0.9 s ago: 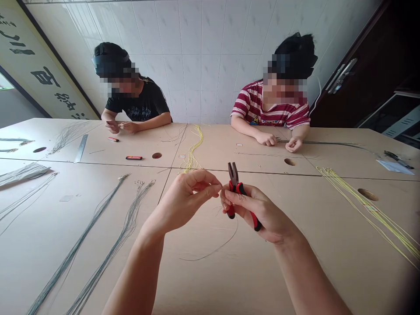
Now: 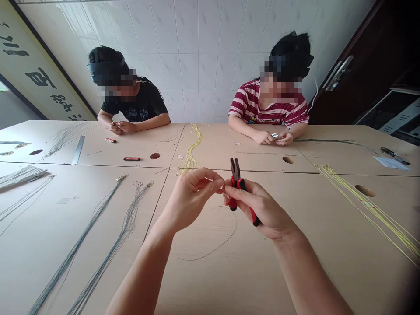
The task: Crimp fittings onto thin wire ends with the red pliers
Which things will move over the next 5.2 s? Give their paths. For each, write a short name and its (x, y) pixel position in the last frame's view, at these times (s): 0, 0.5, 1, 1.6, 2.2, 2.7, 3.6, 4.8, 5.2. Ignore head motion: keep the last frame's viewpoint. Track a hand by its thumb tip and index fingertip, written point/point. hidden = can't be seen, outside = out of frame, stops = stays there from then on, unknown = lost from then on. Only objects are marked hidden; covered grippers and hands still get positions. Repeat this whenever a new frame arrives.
red and black pliers: (238, 184) (242, 182) (242, 184) (241, 184) (241, 184) (248, 179) (252, 183) (262, 174) (265, 171)
thin gray wire: (236, 227) (235, 228) (235, 229) (236, 230) (236, 229) (237, 228) (235, 229) (238, 190) (216, 165)
left hand: (224, 180)/(224, 189) (225, 180)/(225, 189) (223, 182)/(225, 186) (221, 188)/(225, 195) (219, 181)/(224, 187) (223, 190)/(240, 181) (229, 188)/(231, 196) (245, 207)/(241, 231) (141, 136)/(180, 141)
right hand: (225, 186)/(224, 193) (227, 183)/(226, 190) (228, 185)/(229, 193) (225, 186)/(228, 194) (225, 186)/(223, 187) (232, 178)/(235, 185) (238, 185)/(240, 191) (245, 175)/(250, 182) (247, 172)/(252, 181)

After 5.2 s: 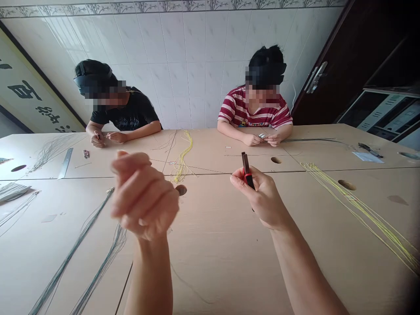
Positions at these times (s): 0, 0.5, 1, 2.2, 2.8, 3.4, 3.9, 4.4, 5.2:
red and black pliers: (248, 175) (249, 186) (266, 169) (250, 179) (229, 193) (235, 188) stops
thin gray wire: (200, 173) (198, 181) (237, 176) (234, 237) (212, 178) (220, 184) stops
left hand: (122, 151)/(161, 154) (121, 153)/(139, 146) (228, 184)/(231, 210) (184, 169)/(215, 177) (200, 160)/(216, 163) (213, 182)/(216, 194) (214, 185)/(214, 194) (215, 187)/(211, 195) (211, 187)/(210, 193)
right hand: (232, 177)/(237, 185) (231, 186)/(237, 194) (248, 168)/(251, 174) (235, 172)/(237, 180) (218, 189)/(222, 195) (226, 185)/(227, 191) (225, 188)/(229, 193) stops

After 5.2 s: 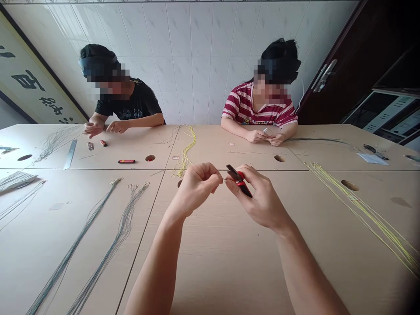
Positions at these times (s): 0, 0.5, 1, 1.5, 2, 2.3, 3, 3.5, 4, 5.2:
red and black pliers: (240, 182) (240, 182) (240, 178) (246, 182) (248, 204) (249, 204) (250, 206) (251, 207) (259, 210) (258, 216)
thin gray wire: (224, 179) (225, 182) (216, 179) (215, 181) (220, 190) (220, 192) (222, 195) (223, 196) (228, 200) (227, 197)
left hand: (217, 180)/(215, 186) (219, 182)/(220, 187) (209, 180)/(210, 184) (208, 182)/(209, 186) (212, 190)/(211, 194) (213, 192)/(212, 197) (217, 196)/(216, 200) (218, 196)/(215, 200) (224, 203)/(222, 209) (217, 181)/(208, 198)
right hand: (229, 181)/(233, 186) (230, 181)/(237, 188) (234, 179)/(236, 183) (237, 189)/(240, 194) (239, 217)/(249, 224) (240, 216)/(249, 227) (243, 221)/(254, 230) (245, 224)/(254, 230) (256, 228)/(265, 234) (247, 231)/(264, 230)

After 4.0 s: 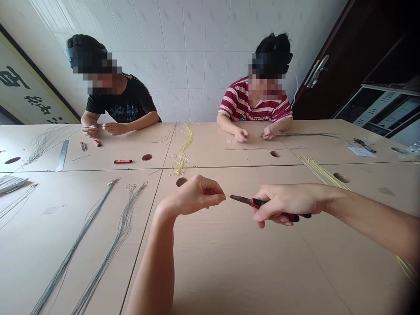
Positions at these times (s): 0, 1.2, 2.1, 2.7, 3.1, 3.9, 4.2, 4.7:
red and black pliers: (259, 205) (258, 210) (256, 212) (264, 216) (237, 187) (234, 188) (245, 186) (243, 190)
thin gray wire: (228, 196) (227, 193) (225, 194) (197, 190) (210, 201) (214, 182) (224, 181) (227, 187)
left hand: (224, 199)/(222, 205) (216, 178)/(208, 195) (214, 180)/(204, 193) (188, 175)/(176, 191) (205, 165)/(190, 182) (212, 165)/(202, 186) (217, 177)/(220, 181) (224, 187)/(223, 193)
right hand: (256, 222)/(265, 227) (247, 225)/(264, 223) (245, 228)/(263, 223) (255, 227)/(268, 230) (220, 192)/(220, 191) (218, 188)/(221, 195) (228, 186)/(231, 193) (230, 190)/(233, 196)

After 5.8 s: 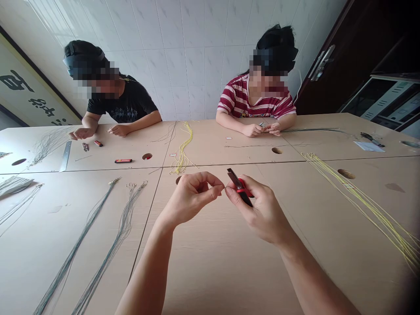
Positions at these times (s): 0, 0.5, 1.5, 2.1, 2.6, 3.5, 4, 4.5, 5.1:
red and black pliers: (240, 189) (242, 188) (246, 188) (251, 187) (248, 189) (247, 189) (246, 188) (237, 195) (247, 189)
left hand: (222, 187)/(220, 193) (221, 186)/(220, 193) (219, 184)/(218, 191) (221, 191)/(223, 188) (227, 189)/(226, 190) (221, 187)/(223, 189) (224, 188)/(222, 191) (223, 188)/(220, 194) (226, 189)/(226, 185)
right hand: (227, 188)/(231, 197) (228, 187)/(232, 195) (230, 188)/(237, 197) (233, 186)/(239, 196) (230, 188)/(235, 197) (231, 187)/(238, 194) (230, 188)/(235, 196) (236, 190)/(231, 195) (231, 187)/(239, 195)

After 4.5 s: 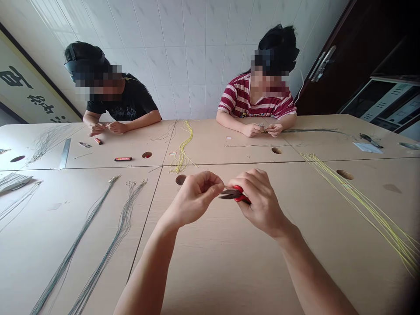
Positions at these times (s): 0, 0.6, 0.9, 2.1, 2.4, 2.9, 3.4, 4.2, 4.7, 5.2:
red and black pliers: (237, 193) (247, 188) (246, 188) (243, 191) (242, 192) (234, 192) (243, 186) (240, 190) (247, 186) (246, 187)
left hand: (223, 186)/(220, 193) (226, 188)/(226, 183) (225, 188)/(223, 188) (225, 189)/(222, 189) (224, 189)/(223, 190) (219, 188)/(220, 193) (226, 187)/(223, 186) (222, 184)/(220, 190) (223, 185)/(225, 188) (222, 188)/(223, 192)

